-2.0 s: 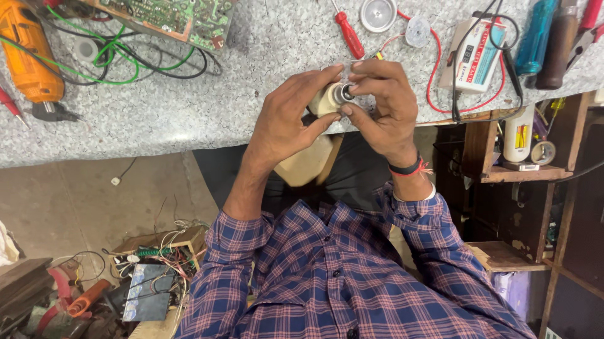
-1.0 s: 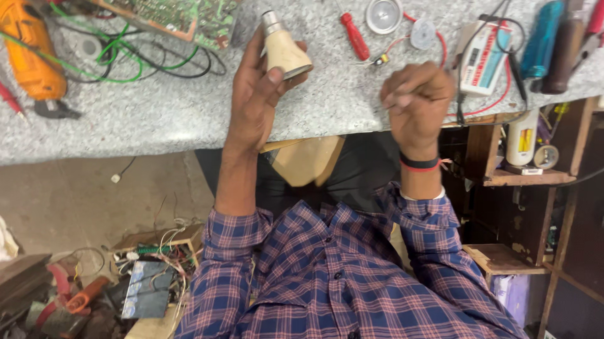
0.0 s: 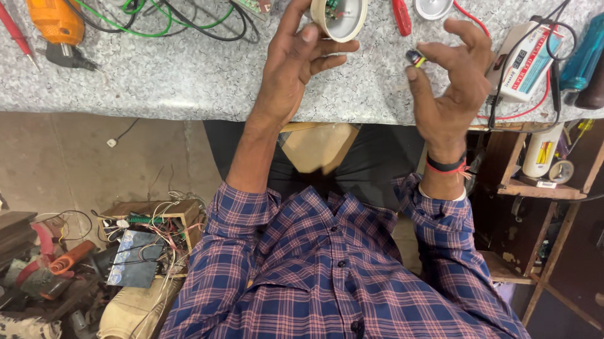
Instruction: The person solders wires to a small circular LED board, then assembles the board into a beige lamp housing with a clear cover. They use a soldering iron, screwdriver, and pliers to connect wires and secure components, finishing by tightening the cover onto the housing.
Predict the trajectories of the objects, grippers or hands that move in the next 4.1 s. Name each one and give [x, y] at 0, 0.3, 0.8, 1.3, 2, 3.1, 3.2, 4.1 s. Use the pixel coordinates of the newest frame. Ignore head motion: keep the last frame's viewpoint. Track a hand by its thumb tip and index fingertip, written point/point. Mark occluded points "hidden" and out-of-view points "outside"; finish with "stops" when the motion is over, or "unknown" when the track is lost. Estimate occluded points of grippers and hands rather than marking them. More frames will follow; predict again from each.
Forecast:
beige lamp housing: [340, 14] [341, 25] [346, 32] [336, 42] [328, 45] [338, 41] [343, 42] [345, 35]
small driver circuit with yellow transformer: [415, 58] [390, 53] [379, 53] [424, 26] stops
left hand: [307, 36]/outside [313, 39]/[331, 5] [320, 47]/[331, 3] [307, 52]/[332, 5] [300, 52]/[324, 8] [312, 56]/[327, 4] [321, 58]/[328, 6] [338, 58]/[337, 8]
right hand: [403, 66]/[421, 48] [390, 62]/[397, 45] [375, 63]/[385, 44] [426, 52]/[447, 30] [420, 51]/[434, 34] [426, 50]/[448, 25] [428, 50]/[450, 24] [353, 51]/[361, 30]

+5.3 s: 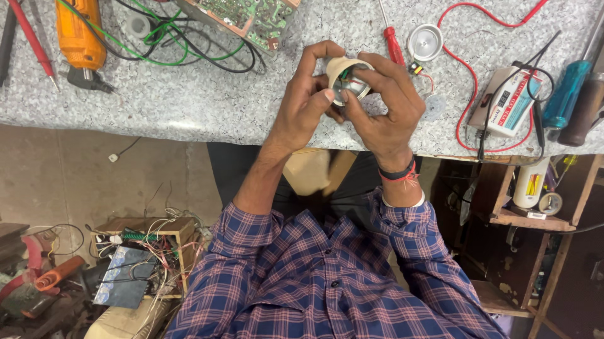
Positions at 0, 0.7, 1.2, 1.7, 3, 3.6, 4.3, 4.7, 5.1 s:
beige lamp housing: [347, 77] [349, 77] [352, 81] [352, 78] [343, 82] [338, 86] [342, 82] [344, 83] [349, 81]
round silver metal plate: [425, 42] [425, 42] [425, 42] [425, 42] [440, 51] [375, 98] [364, 84] [356, 83] [357, 83]
left hand: [333, 90]/[338, 50] [339, 95]/[335, 51] [335, 94]/[339, 54] [330, 85]/[340, 53] [327, 85]/[343, 62] [337, 85]/[337, 56] [338, 83]/[337, 53] [347, 83]/[339, 59] [350, 81]/[343, 71]
right hand: [345, 90]/[359, 72] [346, 91]/[360, 78] [355, 83]/[365, 79] [362, 83]/[370, 78] [435, 52]/[453, 40] [378, 100]/[400, 97] [363, 101]/[378, 90] [356, 103]/[372, 95] [361, 103]/[377, 99]

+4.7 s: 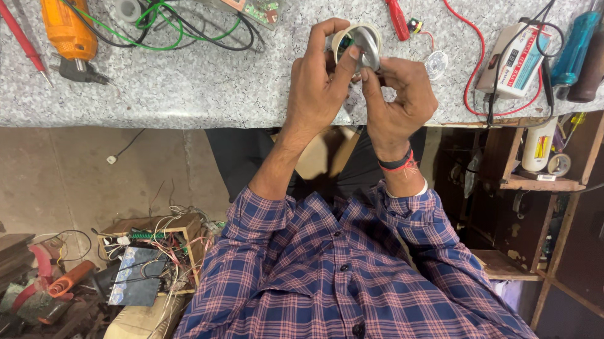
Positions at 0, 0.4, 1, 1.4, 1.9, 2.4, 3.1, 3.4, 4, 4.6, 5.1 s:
beige lamp housing: [353, 49] [357, 47] [367, 44] [370, 46] [376, 52] [377, 53] [377, 56] stops
round silver metal plate: [366, 47] [367, 47] [373, 45] [377, 47] [384, 45] [384, 47] [389, 50] [387, 49] [392, 48] [384, 51] [384, 56]
left hand: [357, 48]/[346, 23] [360, 46]/[350, 38] [357, 46]/[356, 34] [353, 45]/[361, 46] [358, 33]/[365, 65] [357, 34]/[361, 70] [361, 37]/[364, 68] [361, 38]/[365, 67] [365, 37]/[365, 68] [364, 38]/[367, 67] [364, 39]/[369, 65]
right hand: [366, 71]/[382, 60] [370, 70]/[387, 63] [380, 62]/[393, 53] [387, 61]/[399, 54] [400, 51]/[411, 40] [399, 56]/[409, 44] [397, 59]/[398, 46] [393, 62]/[396, 45] [395, 55]/[401, 44] [400, 67]/[402, 49] [403, 69]/[402, 58]

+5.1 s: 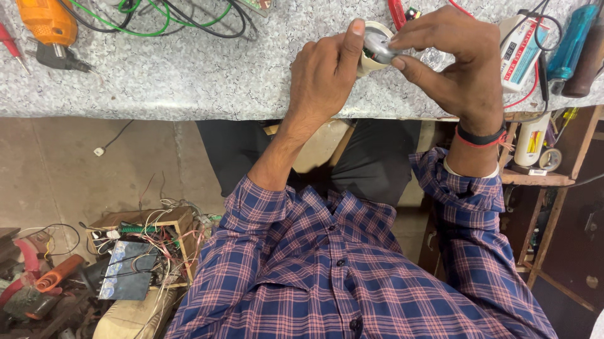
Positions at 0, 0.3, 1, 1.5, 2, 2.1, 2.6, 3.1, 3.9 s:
beige lamp housing: [374, 49] [372, 52] [378, 56] [379, 53] [376, 54] [375, 53] [376, 57] [372, 64] [375, 65]
round silver metal plate: [379, 46] [380, 42] [382, 53] [387, 51] [380, 49] [378, 50] [376, 57] [372, 64] [375, 65]
left hand: [359, 28]/[364, 55] [359, 33]/[357, 65] [368, 42]/[354, 69] [367, 37]/[359, 65] [362, 31]/[363, 60] [362, 31]/[362, 59] [356, 49]/[366, 36] [364, 66]/[371, 34] [369, 64]/[368, 34]
right hand: [399, 61]/[398, 48] [398, 63]/[397, 58] [394, 74]/[394, 41] [402, 61]/[402, 50] [400, 64]/[397, 54] [396, 66]/[395, 58] [394, 66]/[413, 26] [382, 81]/[388, 42] [389, 60]/[382, 35]

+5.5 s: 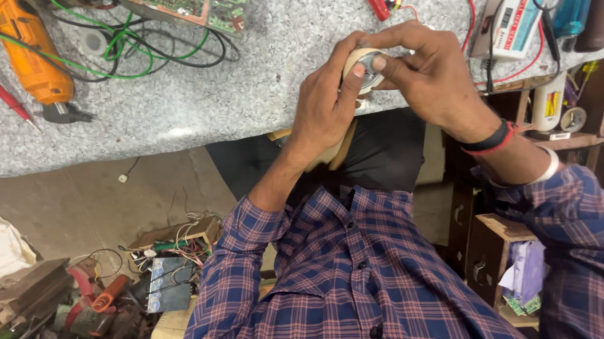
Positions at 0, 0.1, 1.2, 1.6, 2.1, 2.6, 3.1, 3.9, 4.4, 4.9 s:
beige lamp housing: [363, 70] [363, 70] [314, 36] [319, 37] [335, 38] [374, 10] stops
round silver metal plate: [367, 72] [366, 72] [310, 38] [316, 38] [337, 57] [388, 15] stops
small circular LED board: [423, 41] [423, 41] [423, 41] [425, 47] [413, 52] [409, 63] [408, 57] stops
small driver circuit with yellow transformer: [394, 4] [394, 4] [394, 4] [394, 4] [391, 23] [420, 6] stops
left hand: [361, 65]/[363, 33] [360, 67]/[360, 33] [295, 28]/[311, 21] [303, 37]/[316, 31] [348, 57]/[313, 19] [401, 77]/[415, 42] [399, 63]/[408, 45] [402, 61]/[406, 48] stops
right hand: [376, 59]/[367, 43] [372, 59]/[363, 42] [481, 8]/outside [418, 63]/[432, 20] [418, 86]/[417, 76] outside outside outside outside outside

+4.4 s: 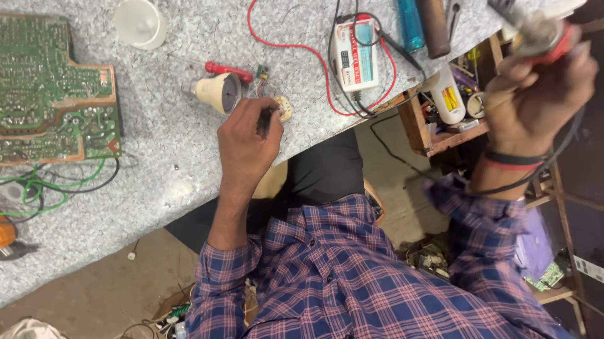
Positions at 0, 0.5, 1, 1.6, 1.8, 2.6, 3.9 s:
red and black soldering iron: [543, 40] [477, 92] [410, 100] [356, 120] [353, 119] [352, 112] [352, 103]
left hand: [276, 114]/[273, 106] [276, 115]/[273, 106] [276, 112]/[273, 103] [281, 108]/[276, 102] [282, 107]/[276, 103] stops
right hand: [577, 60]/[553, 55] [503, 101]/[498, 87] [423, 113]/[428, 93] [368, 137]/[364, 119] [365, 133]/[361, 120] [373, 130]/[366, 117] [392, 115]/[372, 110]

